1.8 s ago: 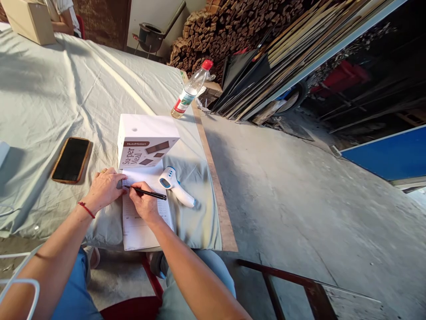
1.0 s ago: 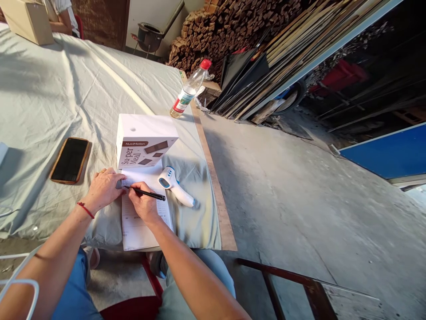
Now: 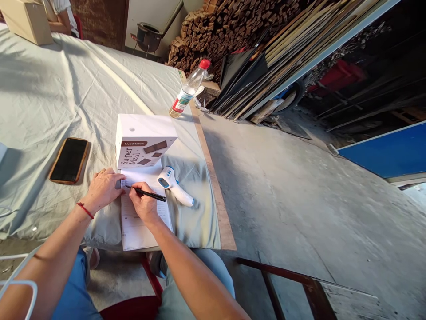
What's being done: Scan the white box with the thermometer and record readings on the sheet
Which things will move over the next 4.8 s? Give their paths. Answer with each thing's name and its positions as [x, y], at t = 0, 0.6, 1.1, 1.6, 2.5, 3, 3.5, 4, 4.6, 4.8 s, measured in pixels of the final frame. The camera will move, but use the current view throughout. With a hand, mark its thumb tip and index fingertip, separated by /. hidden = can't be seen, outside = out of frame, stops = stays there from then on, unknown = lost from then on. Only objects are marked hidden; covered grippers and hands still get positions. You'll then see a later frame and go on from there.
white Super Meal box: [143, 143] [143, 143] [143, 143] [143, 142] [142, 135] [142, 135] [143, 135] [148, 137] [147, 144] [147, 145]
black pen: [147, 193] [149, 193] [155, 195] [138, 195] stops
white and blue infrared thermometer: [174, 187] [174, 187] [174, 187] [172, 178] [163, 171] [160, 173] [166, 175] [175, 178] [180, 185] [180, 185]
left hand: [120, 189]/[123, 179] [121, 190]/[123, 179] [121, 190]/[124, 180] [122, 165]/[118, 146] [125, 150]/[125, 151] [129, 152]/[128, 152] [129, 153]/[128, 149] [127, 157]/[116, 141] [120, 165]/[116, 160] [118, 175]/[115, 175]
right hand: [133, 189]/[131, 189] [135, 188]/[133, 189] [143, 190]/[139, 189] [159, 194]/[157, 184] [160, 172]/[157, 184] [158, 173]/[151, 183] [168, 177]/[153, 182] [174, 188]/[175, 174] [144, 203]/[143, 199] [146, 201]/[145, 202]

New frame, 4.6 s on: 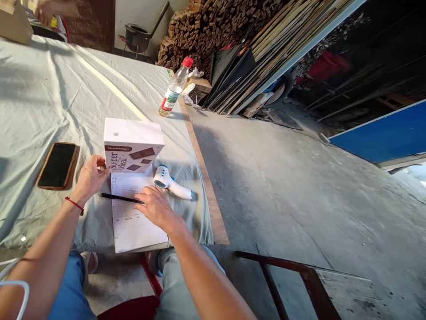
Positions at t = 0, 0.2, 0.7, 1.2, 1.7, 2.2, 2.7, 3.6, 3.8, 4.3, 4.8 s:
black pen: [124, 199] [123, 201] [140, 193] [132, 195] [132, 195] [132, 195] [133, 196] [136, 195] [135, 195] [146, 194] [127, 201]
left hand: [110, 169]/[105, 164] [107, 178]/[105, 179] [112, 194]/[115, 184] stops
right hand: [135, 204]/[134, 201] [137, 203]/[136, 204] [122, 193]/[124, 192] [118, 193]/[119, 194] [119, 193]/[119, 194] [119, 193]/[120, 194] [121, 193]/[122, 194] [123, 192]/[123, 193] [123, 192]/[123, 193] [138, 192]/[133, 190] [146, 202]/[139, 201]

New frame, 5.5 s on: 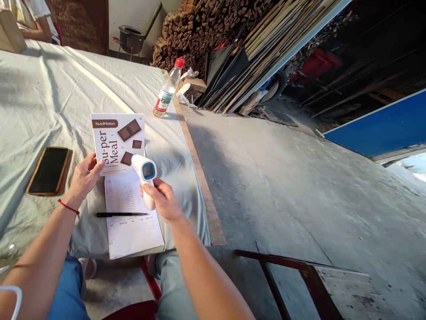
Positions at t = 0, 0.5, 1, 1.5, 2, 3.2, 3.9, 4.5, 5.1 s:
black pen: [122, 214] [122, 214] [122, 214] [122, 214] [122, 214] [130, 201] stops
white and blue infrared thermometer: [146, 179] [138, 179] [139, 182] [145, 182] [163, 190] stops
left hand: [106, 160]/[108, 154] [107, 162]/[108, 157] [109, 163]/[108, 157] [109, 163]/[96, 149] [103, 168]/[99, 158] [107, 202]/[112, 192] stops
right hand: [144, 183]/[145, 191] [134, 181]/[134, 189] [136, 182]/[129, 187] [142, 191]/[141, 186] [145, 200]/[143, 193] [111, 201]/[112, 200] stops

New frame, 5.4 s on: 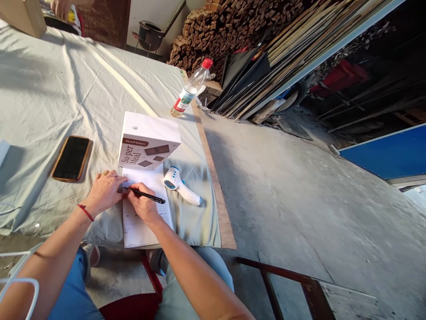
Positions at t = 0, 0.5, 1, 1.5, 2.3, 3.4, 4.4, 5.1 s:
white Super Meal box: [148, 141] [148, 141] [148, 141] [148, 141] [148, 141] [148, 141] [149, 127] [150, 128]
black pen: [146, 195] [147, 195] [147, 195] [150, 194] [151, 194] [133, 204] [136, 202] [136, 202]
white and blue infrared thermometer: [180, 187] [180, 187] [180, 187] [180, 187] [180, 187] [180, 187] [176, 166] [174, 165]
left hand: [121, 193]/[127, 183] [122, 193]/[127, 183] [122, 193]/[126, 183] [123, 193]/[127, 183] [123, 193]/[127, 182] [126, 162]/[126, 146] [134, 147]/[130, 147] [139, 157]/[133, 147]
right hand: [129, 190]/[128, 191] [130, 189]/[129, 190] [130, 190]/[129, 191] [133, 189]/[132, 190] [135, 189]/[134, 191] [148, 206]/[144, 209] [173, 170]/[166, 182] [170, 166]/[158, 179]

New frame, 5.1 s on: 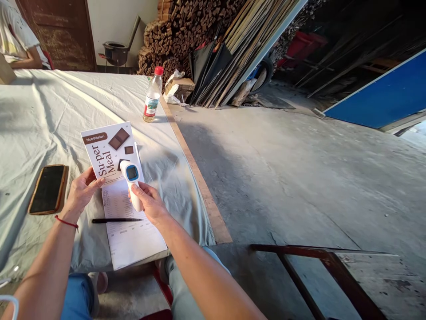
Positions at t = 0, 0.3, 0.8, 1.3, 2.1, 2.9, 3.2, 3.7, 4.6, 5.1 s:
white Super Meal box: [110, 151] [109, 151] [115, 151] [113, 161] [117, 163] stops
black pen: [117, 220] [117, 220] [117, 220] [117, 220] [117, 220] [133, 208] [129, 209] stops
white and blue infrared thermometer: [133, 182] [133, 183] [132, 189] [156, 190] [159, 193] stops
left hand: [107, 179]/[106, 169] [107, 178]/[105, 168] [106, 177]/[94, 161] [101, 181]/[97, 174] [100, 204]/[105, 204] [105, 215]/[109, 203] stops
right hand: [132, 184]/[132, 195] [132, 184]/[130, 193] [136, 191]/[127, 201] [159, 199]/[159, 185] [132, 224]/[132, 226] [113, 212]/[112, 210] [112, 211]/[113, 211] stops

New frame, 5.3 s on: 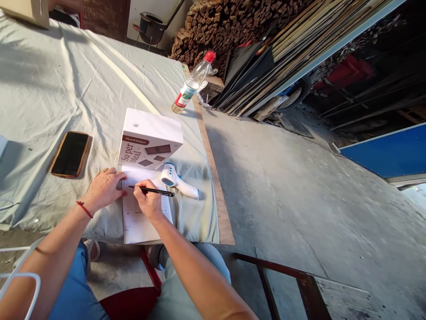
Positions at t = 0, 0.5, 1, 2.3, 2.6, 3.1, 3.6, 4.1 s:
white Super Meal box: [150, 140] [150, 140] [150, 140] [150, 140] [149, 139] [145, 128] [144, 129] [144, 132]
black pen: [152, 190] [150, 191] [150, 191] [155, 193] [135, 199] stops
white and blue infrared thermometer: [178, 181] [178, 181] [178, 181] [178, 181] [178, 181] [173, 177] [165, 167] [161, 169]
left hand: [122, 192]/[125, 181] [122, 191]/[124, 181] [122, 192]/[124, 180] [116, 172]/[112, 165] [131, 163]/[128, 142] [133, 143]/[126, 139] [134, 156]/[129, 143] [134, 159]/[128, 142]
right hand: [135, 187]/[135, 190] [134, 187]/[134, 190] [134, 188]/[134, 191] [154, 197]/[149, 196] [148, 205]/[144, 208] [176, 186]/[177, 178] [163, 171]/[158, 179] [160, 172]/[154, 179]

